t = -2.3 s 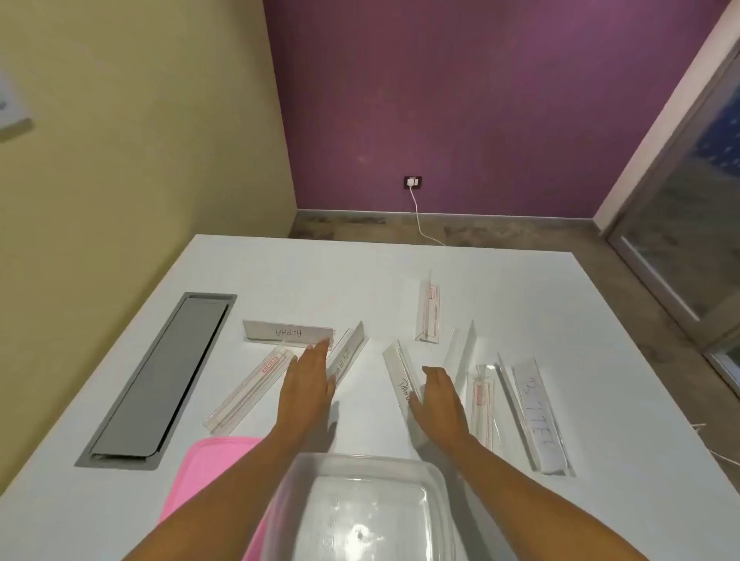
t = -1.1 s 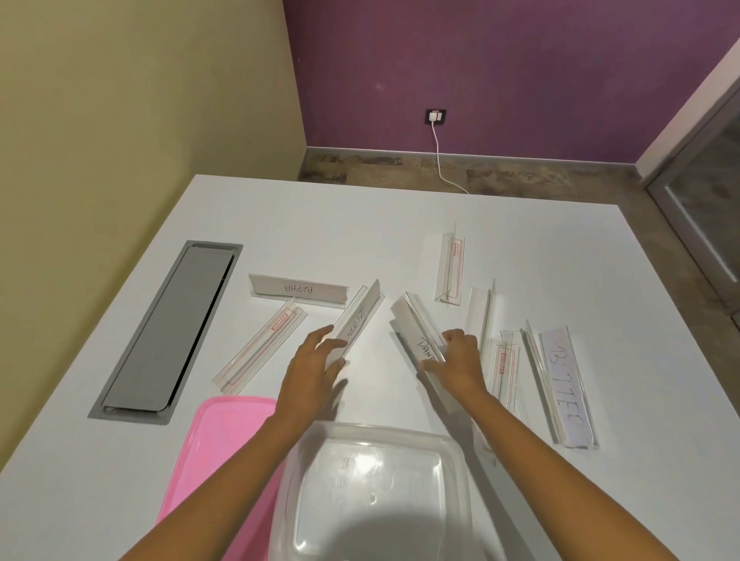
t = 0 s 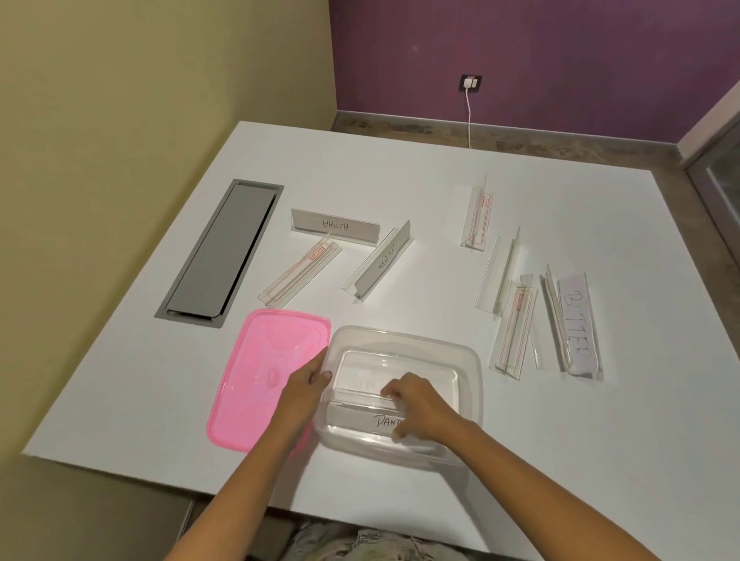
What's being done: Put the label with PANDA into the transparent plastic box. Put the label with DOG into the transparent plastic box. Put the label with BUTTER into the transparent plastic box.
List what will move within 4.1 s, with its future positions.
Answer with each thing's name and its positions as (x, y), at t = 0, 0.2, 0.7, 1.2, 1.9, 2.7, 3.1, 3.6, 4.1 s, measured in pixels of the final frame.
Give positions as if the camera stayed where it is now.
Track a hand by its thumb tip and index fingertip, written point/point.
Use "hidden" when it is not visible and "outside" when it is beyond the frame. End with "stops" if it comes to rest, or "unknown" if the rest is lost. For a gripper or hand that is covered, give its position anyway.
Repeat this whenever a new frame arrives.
PANDA label in clear holder: (377, 416) (376, 424) (392, 426) (392, 426) (392, 426) (392, 426) hidden hidden hidden
DOG label in clear holder: (516, 326) (516, 326) (516, 326) (519, 319) (535, 302) (390, 405) (384, 426) (389, 429) (389, 429)
right hand: (393, 440)/(384, 392) (392, 441)/(383, 395) (516, 338)/(540, 321) (527, 353)/(526, 358) (522, 327)/(521, 327) (423, 419)/(420, 383) (418, 440)/(411, 404) (433, 383)/(430, 367) (583, 345)/(605, 330)

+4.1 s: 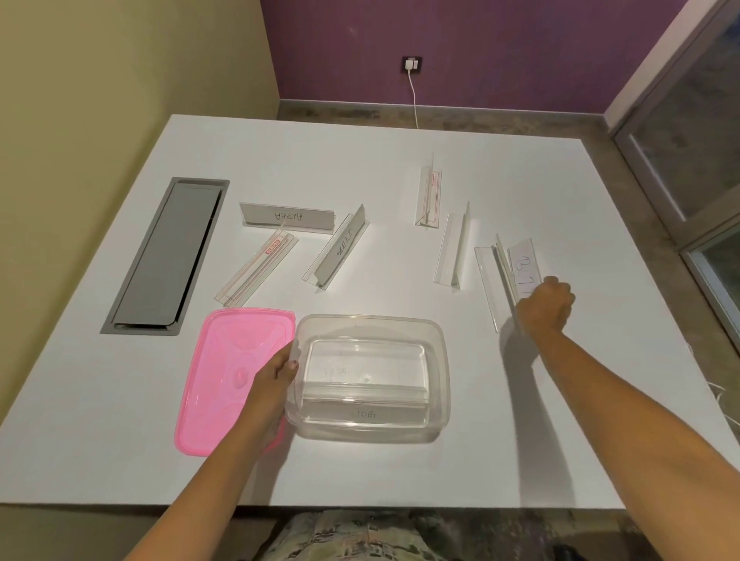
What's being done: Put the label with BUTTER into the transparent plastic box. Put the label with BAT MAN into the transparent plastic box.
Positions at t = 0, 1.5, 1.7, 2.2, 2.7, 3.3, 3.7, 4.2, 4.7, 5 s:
BUTTER label in clear holder: (527, 275) (500, 272) (402, 321) (360, 404) (358, 409) (364, 410) stops
BAT MAN label in clear holder: (497, 283) (497, 283) (497, 283) (497, 283) (497, 283) (497, 283) (491, 282) (505, 272) (398, 294) (368, 318)
left hand: (296, 360)/(303, 341) (295, 363)/(297, 342) (295, 362)/(298, 345) (297, 362)/(302, 345) (298, 364)/(304, 342) (297, 364)/(300, 343) (296, 361)/(298, 341) (305, 331)/(300, 323) (341, 271)/(349, 285) (322, 303)/(327, 308)
right hand: (533, 305)/(551, 289) (479, 330)/(495, 315) (433, 380)/(433, 340) (420, 394)/(405, 380) (420, 401)/(407, 386) (479, 305)/(486, 299) (502, 316)/(507, 320) (525, 305)/(516, 312) (465, 332)/(463, 302) (431, 345)/(433, 305)

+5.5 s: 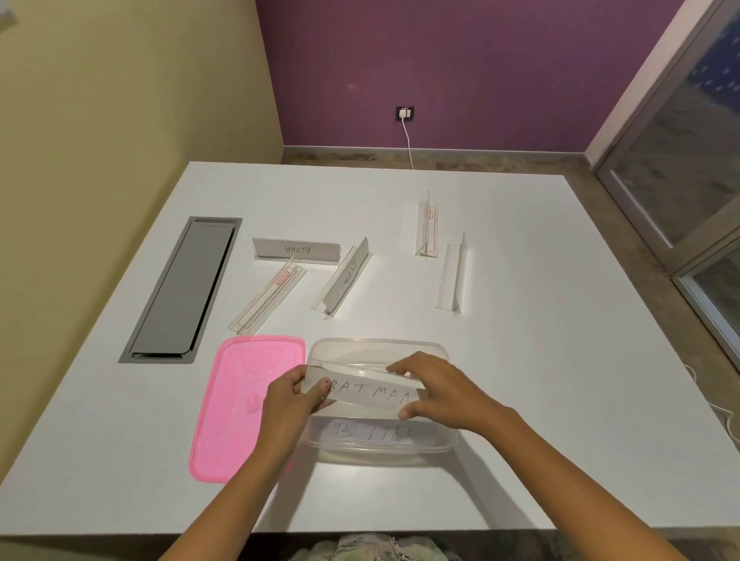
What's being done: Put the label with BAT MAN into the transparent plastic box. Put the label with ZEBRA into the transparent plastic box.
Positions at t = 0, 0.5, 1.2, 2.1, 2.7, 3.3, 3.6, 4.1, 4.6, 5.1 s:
BAT MAN label in clear holder: (368, 391) (368, 426) (370, 426) (370, 426) (370, 426) (370, 426) hidden hidden hidden hidden
ZEBRA label in clear holder: (345, 276) (345, 276) (345, 276) (349, 274) (372, 263) (370, 356) (369, 410) (371, 423) stops
left hand: (330, 385)/(325, 372) (311, 391)/(307, 356) (306, 371)/(301, 348) (321, 296)/(323, 301) (355, 314)/(359, 304) (291, 356)/(305, 344) (307, 374)/(303, 353) (306, 378)/(302, 353) (277, 337)/(271, 325) (236, 319)/(247, 322)
right hand: (399, 415)/(389, 367) (400, 435)/(383, 396) (385, 391)/(383, 370) (424, 354)/(406, 333) (381, 290)/(388, 283) (386, 377)/(383, 337) (398, 417)/(385, 378) (394, 426)/(380, 389) (402, 351)/(392, 334) (411, 345)/(394, 332)

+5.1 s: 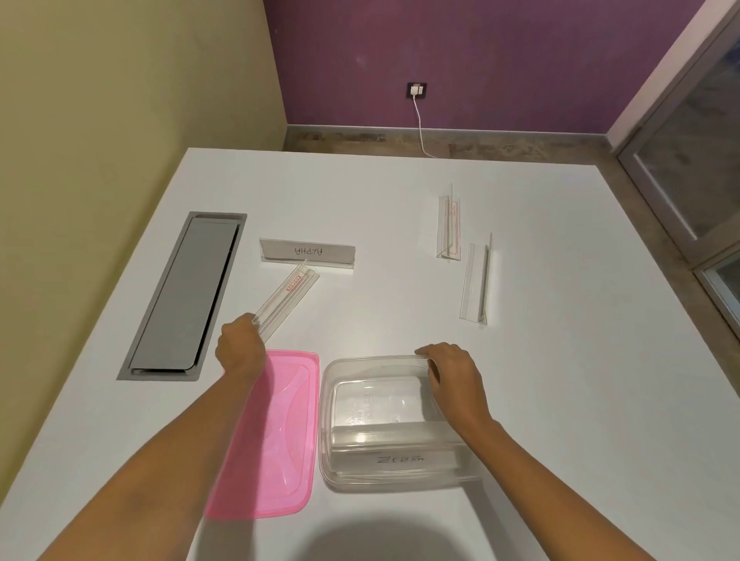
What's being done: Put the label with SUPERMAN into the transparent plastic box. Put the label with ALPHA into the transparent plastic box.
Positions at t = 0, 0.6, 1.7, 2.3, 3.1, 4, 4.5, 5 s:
SUPERMAN label in clear holder: (281, 303) (333, 285) (393, 404) (393, 411) stops
ALPHA label in clear holder: (308, 253) (308, 253) (308, 253) (308, 253) (308, 253) (312, 255) (360, 249) (396, 301)
left hand: (244, 334)/(256, 338) (299, 337)/(314, 322) (327, 379)/(320, 357) (330, 395)/(324, 365) (312, 285)/(301, 268) (312, 256)/(320, 258) (353, 228)/(353, 230) (377, 289)/(382, 298)
right hand: (438, 368)/(420, 354) (417, 345)/(403, 317) (413, 406)/(417, 373) (422, 400)/(417, 391) (425, 365)/(423, 359) (424, 373)/(423, 357) (438, 340)/(439, 321) (426, 331)/(427, 308)

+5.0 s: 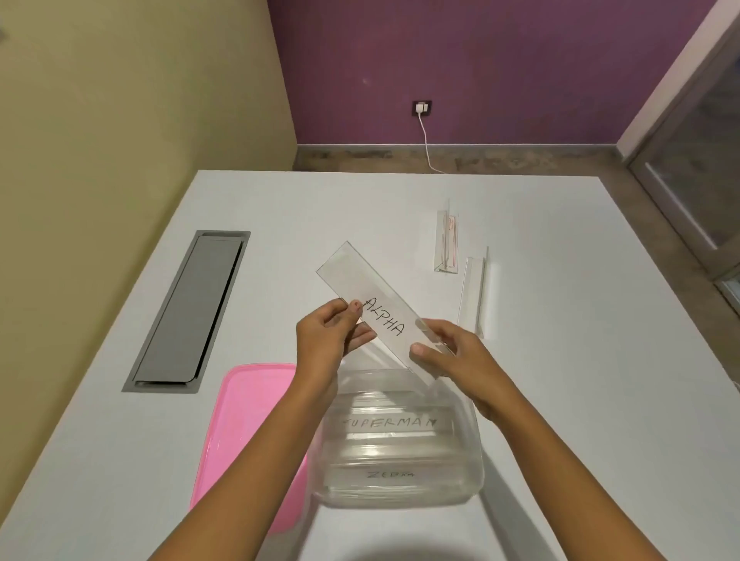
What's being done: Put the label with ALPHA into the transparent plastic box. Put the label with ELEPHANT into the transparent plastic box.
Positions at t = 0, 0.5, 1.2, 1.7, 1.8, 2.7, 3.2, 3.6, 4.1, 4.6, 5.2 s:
ALPHA label in clear holder: (380, 315) (393, 395) (386, 426) (388, 430) (390, 428) (390, 428) (390, 428) (390, 428) (390, 428) (390, 428) hidden
ELEPHANT label in clear holder: (475, 293) (475, 293) (475, 293) (475, 293) (475, 293) (475, 290) (464, 290) (427, 296) (400, 330) (397, 371) (387, 421)
left hand: (361, 303)/(365, 312) (317, 381)/(316, 363) (320, 406)/(319, 376) (318, 408)/(318, 378) (321, 403)/(320, 377) (365, 370)/(367, 361) (382, 348)/(379, 339) (343, 277)/(364, 301) (331, 327)/(332, 329) (338, 355)/(346, 350) (324, 404)/(317, 379)
right hand: (409, 345)/(413, 321) (433, 406)/(427, 374) (424, 414)/(414, 396) (419, 420)/(418, 403) (419, 407)/(418, 391) (481, 322)/(488, 324) (502, 313)/(498, 322) (488, 320)/(488, 317) (462, 357)/(467, 345) (425, 401)/(421, 350) (419, 431)/(401, 390)

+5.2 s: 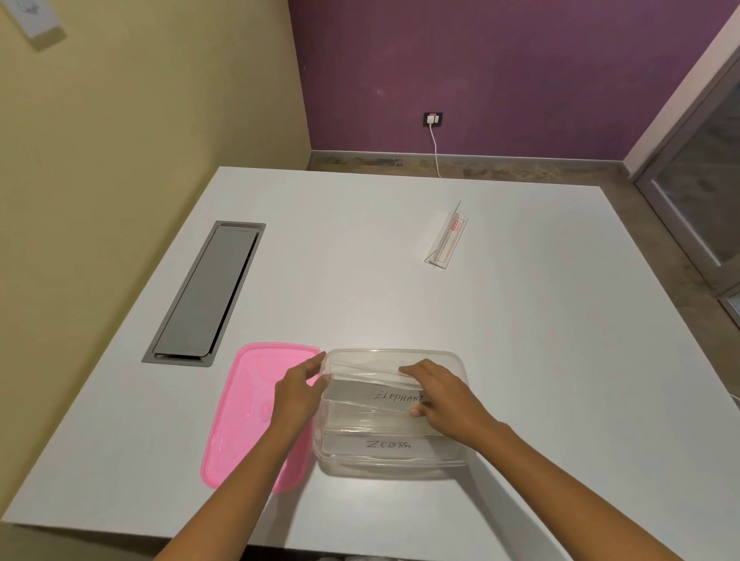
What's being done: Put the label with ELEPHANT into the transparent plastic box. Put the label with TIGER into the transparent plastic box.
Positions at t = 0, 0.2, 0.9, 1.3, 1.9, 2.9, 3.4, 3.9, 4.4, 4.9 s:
TIGER label in clear holder: (446, 238) (446, 238) (446, 238) (446, 238) (446, 238) (444, 231) (441, 239) (391, 297) (389, 354) (389, 380)
left hand: (330, 375)/(324, 354) (328, 380)/(325, 356) (329, 376)/(326, 355) (326, 376)/(325, 353) (365, 352)/(369, 343) (360, 344)/(372, 340) (381, 334)/(383, 320) (348, 292)/(334, 268) (343, 341)/(348, 353) (323, 368)/(321, 348)
right hand: (417, 404)/(402, 367) (421, 402)/(403, 369) (426, 406)/(407, 379) (428, 409)/(411, 383) (456, 294)/(450, 294) (450, 256)/(450, 254) (450, 283)/(443, 275) (455, 311)/(429, 313) (427, 332)/(421, 338) (401, 396)/(401, 355)

